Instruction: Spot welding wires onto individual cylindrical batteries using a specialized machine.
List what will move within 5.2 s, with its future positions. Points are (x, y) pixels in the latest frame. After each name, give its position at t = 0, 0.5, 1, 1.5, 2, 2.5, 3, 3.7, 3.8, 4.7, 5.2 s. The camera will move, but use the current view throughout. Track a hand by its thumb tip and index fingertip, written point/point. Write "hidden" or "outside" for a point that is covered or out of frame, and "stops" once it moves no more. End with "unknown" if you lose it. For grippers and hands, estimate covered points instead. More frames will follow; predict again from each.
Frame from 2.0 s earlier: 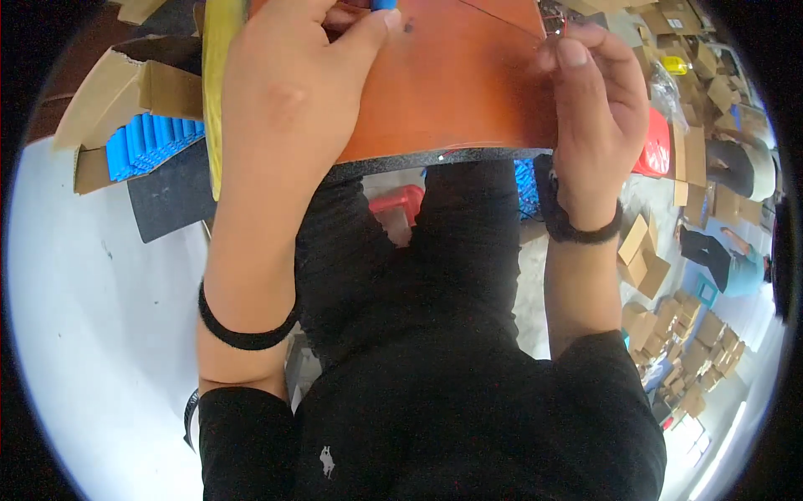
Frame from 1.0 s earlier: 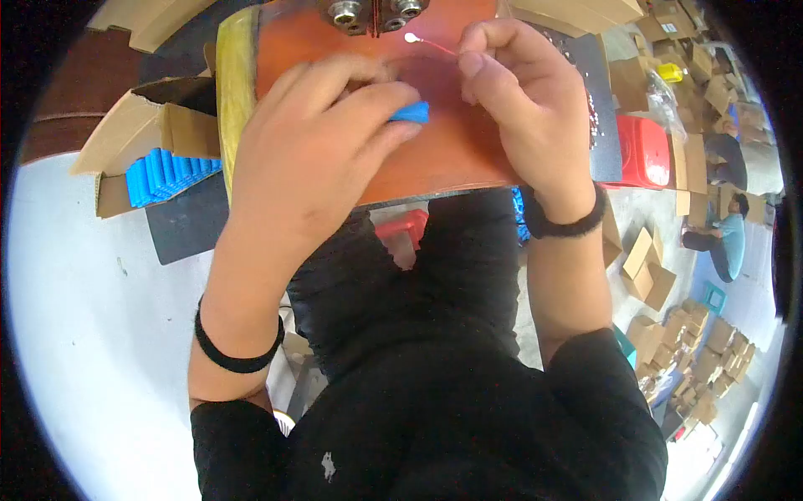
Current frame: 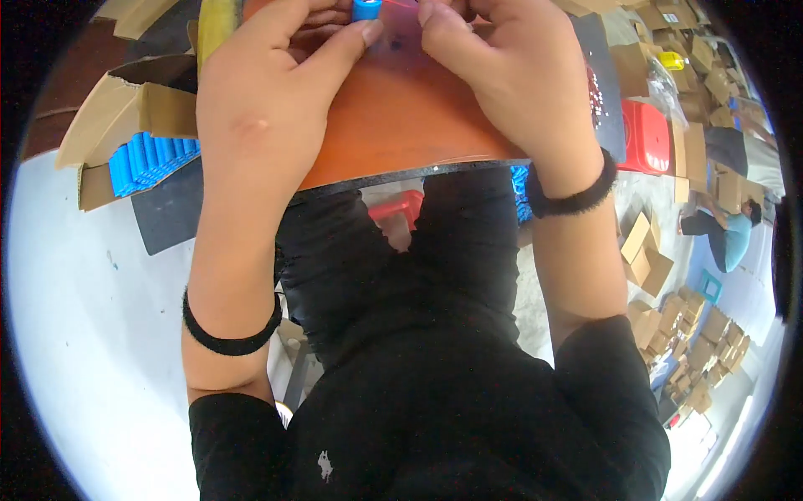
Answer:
blue cylindrical battery: (366, 9) (363, 14) (393, 43) hidden hidden hidden hidden hidden hidden hidden hidden
red and black wire lead: (406, 5) (418, 9) (430, 13) hidden hidden hidden hidden hidden hidden hidden hidden
blue cylindrical battery: hidden hidden hidden hidden (116, 185) (383, 83) (396, 55) (382, 37) (391, 26) (376, 27) (375, 23)
red and black wire lead: hidden hidden hidden hidden hidden hidden (550, 111) (524, 78) (530, 79) (522, 61) (520, 57)
left hand: (357, 32)/(342, 5) (352, 32)/(334, 6) (394, 81)/(378, 38) (171, 162)/(166, 136) (131, 182)/(123, 156) (383, 88)/(379, 65) (394, 80)/(378, 45) (377, 61)/(361, 17) (377, 62)/(364, 16) (388, 47)/(365, 11) (385, 42)/(374, 23)
right hand: (430, 16)/(447, 17) (433, 20)/(450, 19) (478, 26)/(475, 4) (573, 194)/(573, 181) (590, 177)/(599, 163) (614, 138)/(617, 136) (599, 144)/(603, 135) (567, 113)/(586, 104) (573, 117)/(592, 108) (567, 99)/(586, 87) (563, 91)/(577, 81)

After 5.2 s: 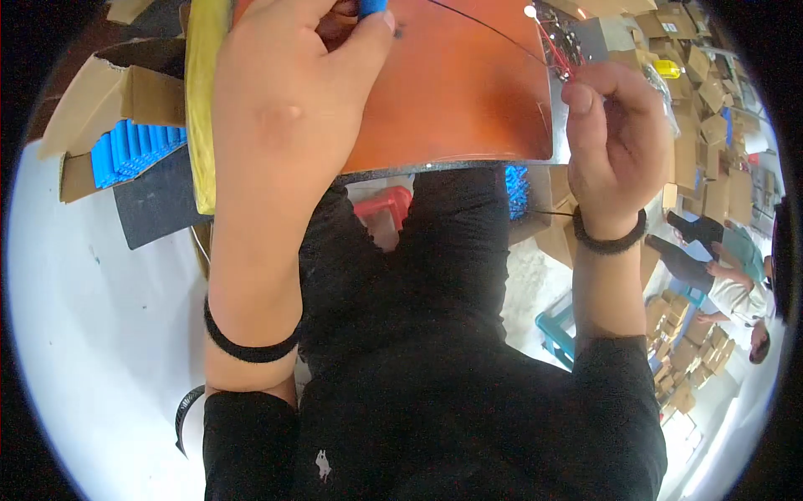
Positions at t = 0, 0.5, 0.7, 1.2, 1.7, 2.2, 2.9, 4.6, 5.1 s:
blue cylindrical battery: (373, 6) (361, 58) (367, 16) (365, 9) (376, 3) (465, 114) hidden hidden hidden
red and black wire lead: (522, 49) (505, 48) (462, 43) (431, 34) (439, 41) (542, 126) hidden hidden hidden
left hand: (383, 25)/(372, 6) (373, 85)/(367, 31) (371, 45)/(360, 17) (378, 34)/(358, 13) (371, 35)/(353, 13) (356, 106)/(339, 65) (143, 154)/(135, 128) (405, 39)/(386, 4) (399, 37)/(382, 7)
right hand: (564, 86)/(579, 76) (546, 70)/(543, 45) (512, 49)/(509, 35) (484, 44)/(491, 26) (462, 26)/(467, 25) (575, 139)/(572, 136) (583, 200)/(586, 192) (604, 86)/(607, 75) (593, 79)/(604, 78)

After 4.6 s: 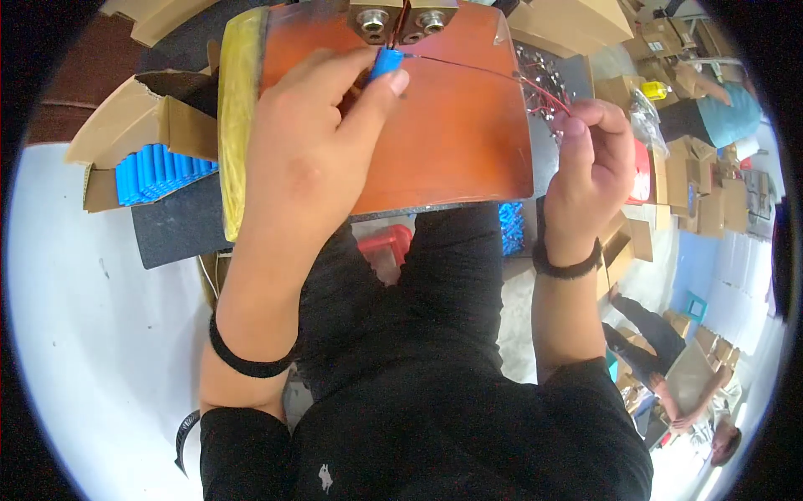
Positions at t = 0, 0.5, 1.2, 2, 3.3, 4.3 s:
blue cylindrical battery: (384, 66) (382, 66) (383, 58) (391, 58) (556, 229) (530, 277)
red and black wire lead: (514, 78) (513, 75) (521, 66) (454, 47) (600, 241) (640, 286)
left hand: (396, 94)/(381, 62) (392, 91)/(378, 62) (398, 82)/(370, 59) (398, 87)/(387, 60) (154, 197)/(151, 185) (529, 304)/(537, 261)
right hand: (572, 120)/(574, 110) (561, 116)/(571, 113) (560, 100)/(561, 94) (519, 66)/(517, 71) (631, 253)/(627, 258) (682, 292)/(677, 283)

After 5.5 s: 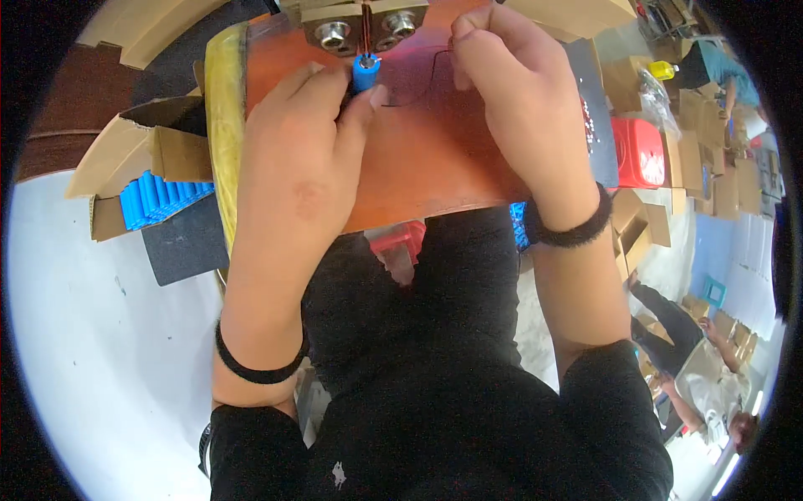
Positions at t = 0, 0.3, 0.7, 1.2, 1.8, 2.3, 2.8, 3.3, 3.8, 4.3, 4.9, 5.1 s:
blue cylindrical battery: (364, 73) (360, 74) (363, 73) (580, 252) hidden hidden hidden hidden hidden hidden hidden hidden
blue cylindrical battery: hidden hidden hidden hidden (127, 226) (383, 121) (397, 91) (379, 77) (368, 70) (335, 109) (370, 74) (368, 69)
red and black wire lead: hidden hidden hidden hidden hidden hidden (551, 98) (518, 88) (508, 87) (530, 98) (518, 73) (512, 67)
left hand: (365, 97)/(354, 85) (368, 97)/(350, 87) (371, 101)/(354, 83) (180, 214)/(172, 199) (156, 215)/(144, 197) (399, 140)/(379, 101) (406, 112)/(390, 84) (392, 99)/(372, 77) (384, 91)/(360, 76) (344, 122)/(327, 98) (383, 100)/(358, 69) (377, 97)/(356, 68)
right hand: (458, 37)/(460, 55) (454, 36)/(456, 54) (453, 42)/(454, 57) (617, 238)/(612, 241) (587, 184)/(596, 175) (649, 189)/(652, 186) (609, 160)/(625, 158) (576, 138)/(594, 131) (567, 136)/(580, 127) (587, 145)/(604, 141) (573, 117)/(589, 111) (566, 116)/(581, 109)

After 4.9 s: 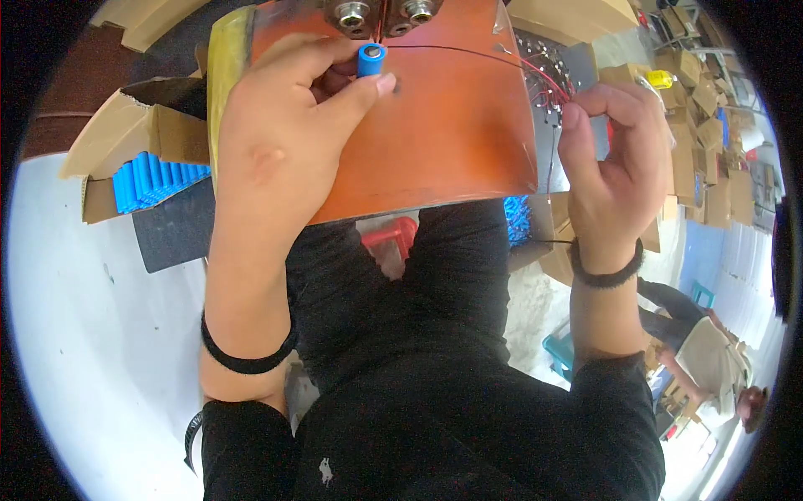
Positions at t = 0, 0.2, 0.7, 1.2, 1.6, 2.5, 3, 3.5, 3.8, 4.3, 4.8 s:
blue cylindrical battery: (370, 61) (368, 56) (379, 61) (378, 55) (369, 95) (372, 60) (379, 52) (396, 57) (491, 175) hidden hidden
red and black wire lead: (514, 65) (509, 60) (506, 71) (512, 69) (495, 54) (430, 47) (420, 56) (520, 133) (567, 184) hidden hidden
left hand: (381, 86)/(358, 56) (376, 83)/(356, 55) (395, 87)/(379, 55) (394, 79)/(375, 50) (379, 107)/(362, 76) (372, 84)/(357, 65) (377, 76)/(360, 69) (394, 96)/(377, 72) (290, 191)/(279, 168) (148, 188)/(143, 167) (139, 191)/(132, 156)
right hand: (567, 109)/(582, 104) (559, 108)/(574, 102) (567, 116)/(577, 114) (569, 113)/(580, 106) (550, 95)/(547, 75) (471, 39)/(462, 53) (469, 35)/(463, 57) (483, 44)/(471, 59) (595, 172)/(579, 180) (558, 236)/(569, 220) (559, 109)/(565, 105)

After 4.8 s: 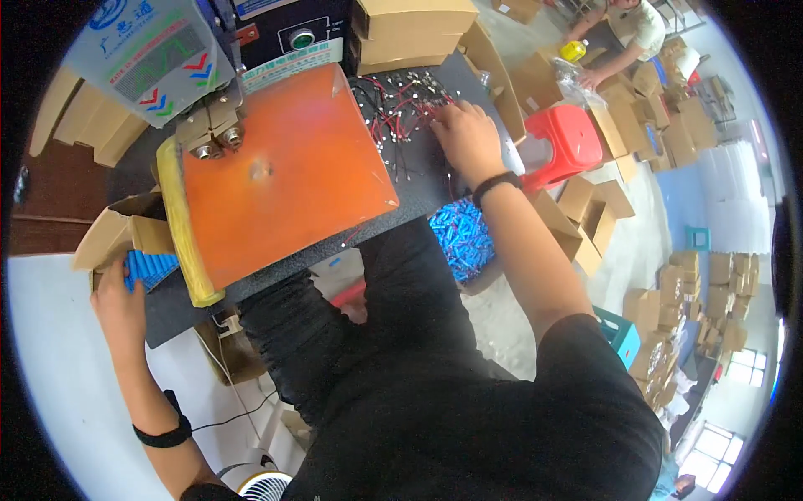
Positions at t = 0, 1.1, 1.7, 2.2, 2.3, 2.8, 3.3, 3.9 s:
blue cylindrical battery: (130, 278) (189, 251) (241, 184) (249, 162) stops
red and black wire lead: hidden hidden (404, 111) (334, 147) (330, 145) (322, 145) (320, 146) (284, 136)
left hand: (131, 284)/(121, 258) (191, 268)/(175, 243) (247, 199)/(232, 176) (253, 180)/(238, 162) (252, 180)/(236, 160) (250, 177)/(238, 162) (249, 175)/(235, 162) (252, 178)/(246, 167)
right hand: (436, 125)/(442, 118) (474, 90)/(483, 85) (437, 111)/(439, 105) (382, 142)/(383, 137) (379, 141)/(380, 137) (370, 142)/(373, 136) (365, 144)/(369, 137) (307, 125)/(305, 127)

